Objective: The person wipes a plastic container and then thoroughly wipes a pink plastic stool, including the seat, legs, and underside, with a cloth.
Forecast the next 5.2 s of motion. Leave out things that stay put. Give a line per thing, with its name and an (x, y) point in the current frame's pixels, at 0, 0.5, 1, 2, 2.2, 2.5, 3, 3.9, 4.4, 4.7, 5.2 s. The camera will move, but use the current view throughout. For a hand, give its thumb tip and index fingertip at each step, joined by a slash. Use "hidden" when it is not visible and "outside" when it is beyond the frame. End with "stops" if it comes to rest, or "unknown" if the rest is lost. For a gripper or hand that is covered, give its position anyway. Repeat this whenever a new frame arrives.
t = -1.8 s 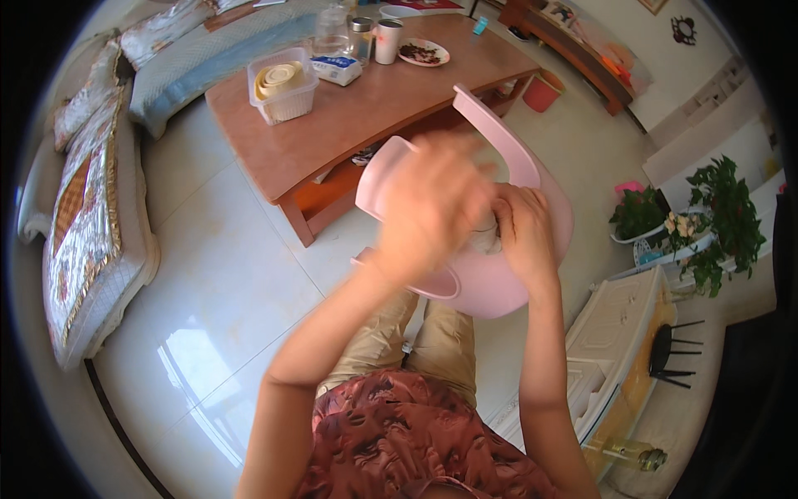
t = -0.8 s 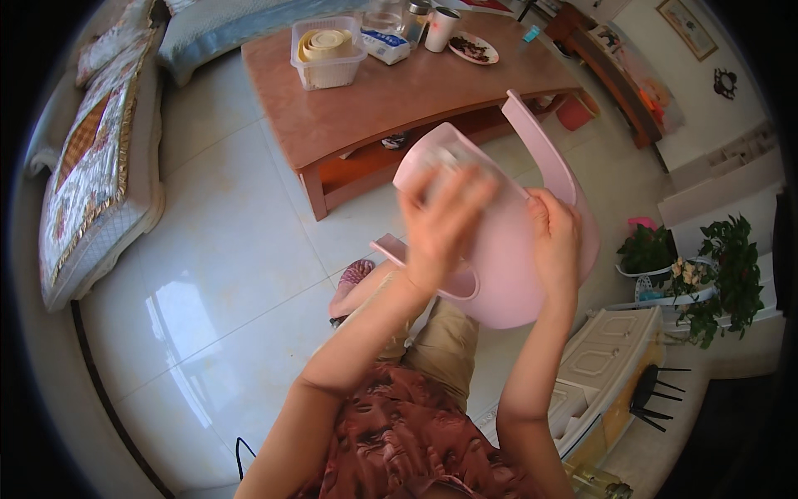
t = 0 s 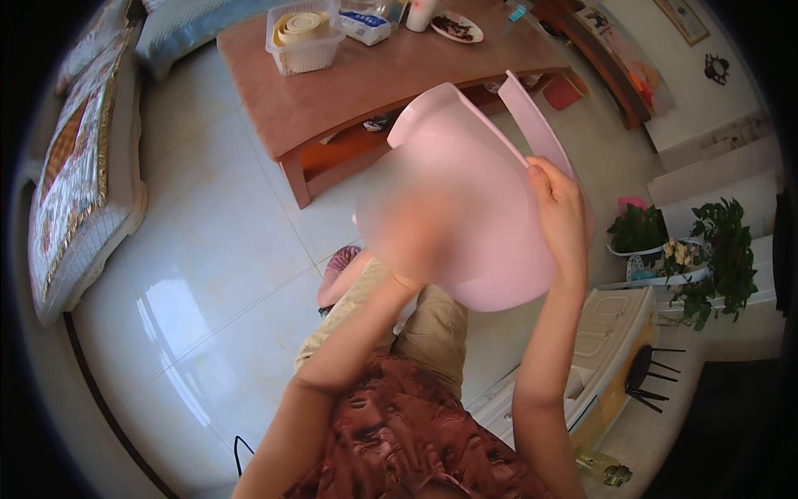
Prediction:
pink plastic stool: (486, 206) (474, 204) (475, 225) (505, 242) (498, 241) (504, 237) (450, 204) (441, 202) (454, 209) (465, 214) (477, 213)
small gray-white cloth: (397, 187) (481, 273) (492, 212) (486, 252) (558, 205) (485, 246) (515, 226) (417, 292) (406, 295) (453, 241) (436, 230)
left hand: (446, 224)/(460, 206) (466, 300)/(488, 296) (478, 244)/(513, 213) (495, 185)/(461, 196) (496, 186)/(456, 200) (491, 183)/(445, 192) (466, 123)/(426, 135) (474, 114)/(447, 128) (508, 142)/(464, 147) (532, 166)/(473, 175) (563, 150)/(523, 175)
right hand: (532, 168)/(528, 165) (530, 175)/(523, 172) (562, 158)/(504, 133) (490, 268)/(504, 240) (553, 220)/(554, 207) (482, 275)/(492, 256) (498, 251)/(517, 232) (411, 319)/(402, 306) (408, 322)/(403, 304) (477, 266)/(465, 254) (449, 278)/(434, 262)

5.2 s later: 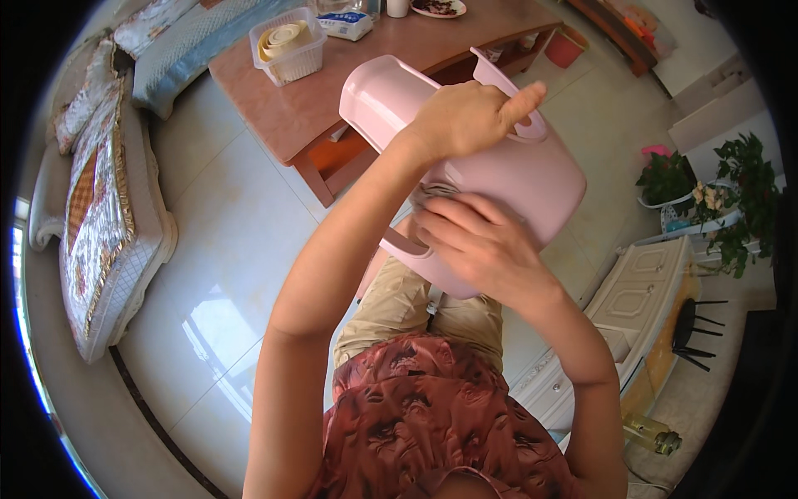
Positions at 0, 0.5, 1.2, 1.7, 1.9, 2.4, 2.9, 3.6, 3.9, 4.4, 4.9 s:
pink plastic stool: (474, 175) (482, 173) (551, 205) (532, 213) (541, 214) (530, 214) (509, 199) (462, 199) (454, 201) (456, 191) (474, 164)
small gray-white cloth: (435, 198) (509, 195) (561, 197) (539, 198) (551, 205) (562, 113) (568, 100) (518, 145) (460, 201) (456, 116) (474, 209)
left hand: (542, 93)/(516, 130) (532, 101)/(525, 130) (541, 179)/(533, 175) (525, 162)/(524, 123) (562, 241)/(522, 146) (501, 215)/(492, 178) (456, 183)/(454, 169) (380, 161)/(399, 172) (366, 137)/(392, 130) (378, 118)/(397, 120) (428, 101)/(445, 113)
right hand: (457, 243)/(439, 230) (541, 230)/(524, 211) (569, 209)/(564, 188) (544, 210)/(541, 196) (540, 246)/(542, 218) (569, 154)/(558, 128) (577, 122)/(576, 102) (518, 166)/(517, 137) (468, 222)/(459, 195) (476, 140)/(461, 115) (477, 243)/(461, 222)

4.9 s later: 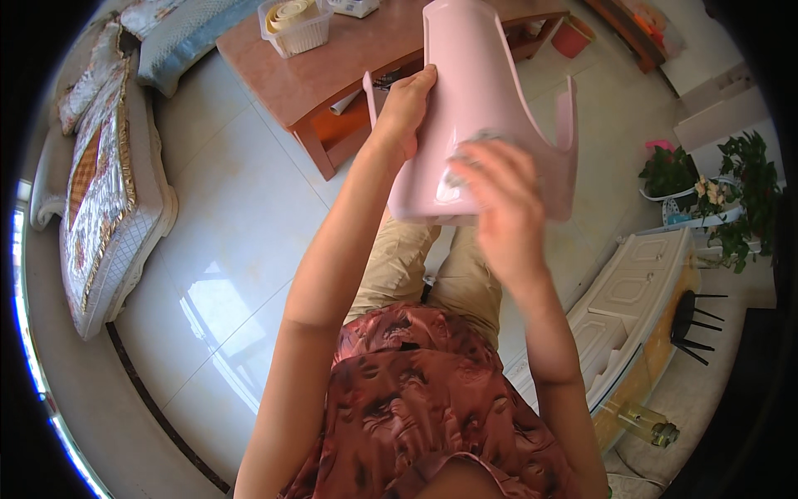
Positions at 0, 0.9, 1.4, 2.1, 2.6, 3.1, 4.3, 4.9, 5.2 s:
pink plastic stool: (474, 125) (468, 149) (446, 145) (494, 161) (502, 152) (489, 147) (508, 166) (511, 153) (518, 158)
small gray-white cloth: (471, 160) (494, 151) (531, 139) (493, 169) (484, 165) (528, 161) (487, 196) (524, 172) (589, 91)
left hand: (430, 62)/(447, 77) (398, 79)/(415, 86) (360, 85)/(381, 85) (482, 124)/(464, 146) (507, 97)/(497, 139) (513, 91)/(519, 119) (502, 124)/(486, 140) (492, 127)/(469, 140) (487, 149)/(457, 150)
right hand: (474, 194)/(458, 171) (504, 172)/(502, 142) (542, 160)/(533, 138) (509, 178)/(505, 154) (492, 171)/(497, 149) (524, 163)/(529, 152) (492, 213)/(487, 199) (536, 175)/(534, 160) (589, 94)/(592, 84)

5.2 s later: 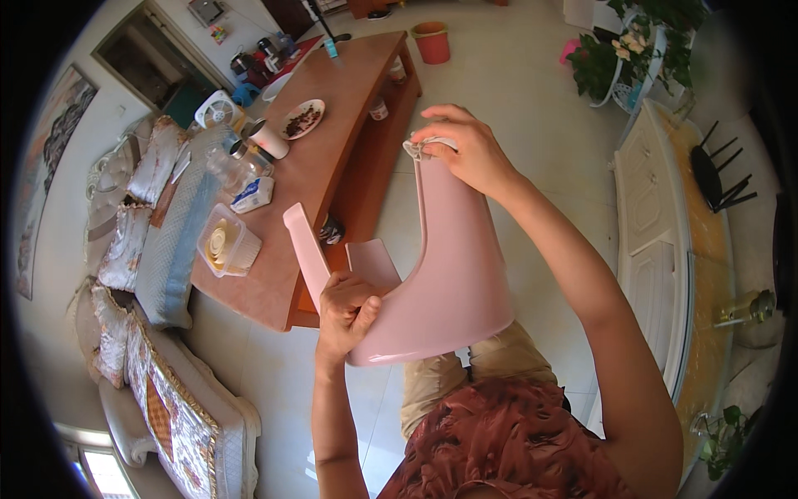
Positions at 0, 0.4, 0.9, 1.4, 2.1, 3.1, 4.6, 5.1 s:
pink plastic stool: (418, 268) (409, 274) (410, 278) (409, 287) (384, 289) (386, 277) (392, 238) (393, 235)
small gray-white cloth: (424, 147) (386, 158) (384, 211) (297, 223) (348, 241) (292, 241) (469, 234) (370, 291)
left hand: (382, 296)/(374, 302) (382, 271)/(387, 282) (391, 266)/(400, 276) (321, 307)/(364, 318) (283, 312)/(337, 278) (293, 293)/(357, 249) (273, 218)/(334, 201) (273, 222)/(327, 207)
right hand: (428, 148)/(420, 139) (391, 159)/(379, 144) (395, 216)/(383, 210) (298, 221)/(280, 215) (365, 248)/(357, 235) (315, 242)/(302, 244) (475, 241)/(465, 222) (395, 300)/(369, 289)

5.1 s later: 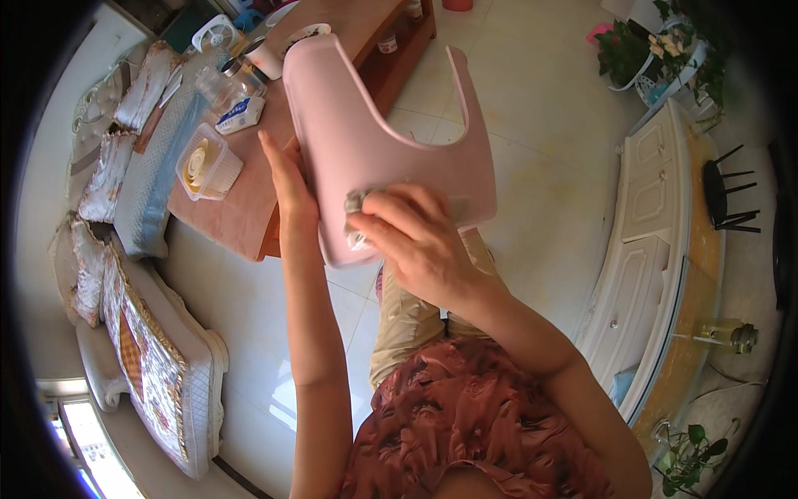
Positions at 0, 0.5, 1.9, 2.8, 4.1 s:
pink plastic stool: (393, 162) (376, 188) (419, 206) (403, 177) (389, 168)
small gray-white cloth: (360, 218) (446, 182) (376, 253) (501, 190) (514, 176)
left hand: (260, 132)/(323, 123) (239, 171)/(301, 154) (306, 233)/(352, 163) (344, 92)/(347, 136) (291, 107)/(325, 141)
right hand: (388, 233)/(360, 216) (443, 190)/(432, 169) (389, 293)/(374, 276) (498, 198)/(505, 172) (520, 159)/(516, 146)

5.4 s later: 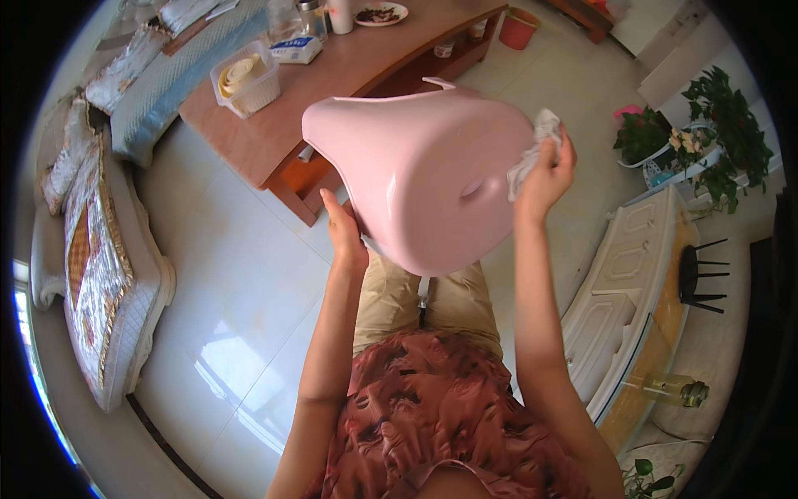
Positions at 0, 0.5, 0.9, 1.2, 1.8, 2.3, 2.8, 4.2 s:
pink plastic stool: (424, 172) (440, 171) (405, 200) (392, 214) (398, 219) (396, 219) (404, 223) (392, 229)
small gray-white cloth: (536, 147) (556, 165) (537, 201) (523, 208) (449, 160) (441, 162) (362, 242) (449, 227)
left hand: (317, 188)/(369, 197) (312, 194)/(347, 182) (279, 211)/(318, 205) (277, 213)/(312, 217) (296, 210)/(338, 220) (299, 212)/(340, 223) (299, 198)/(338, 208) (289, 209)/(320, 216)
right hand: (544, 139)/(553, 124) (554, 159)/(547, 153) (535, 197)/(525, 184) (520, 199)/(510, 191) (432, 167)/(440, 137) (424, 169)/(424, 147) (349, 263)/(329, 253) (466, 229)/(453, 226)

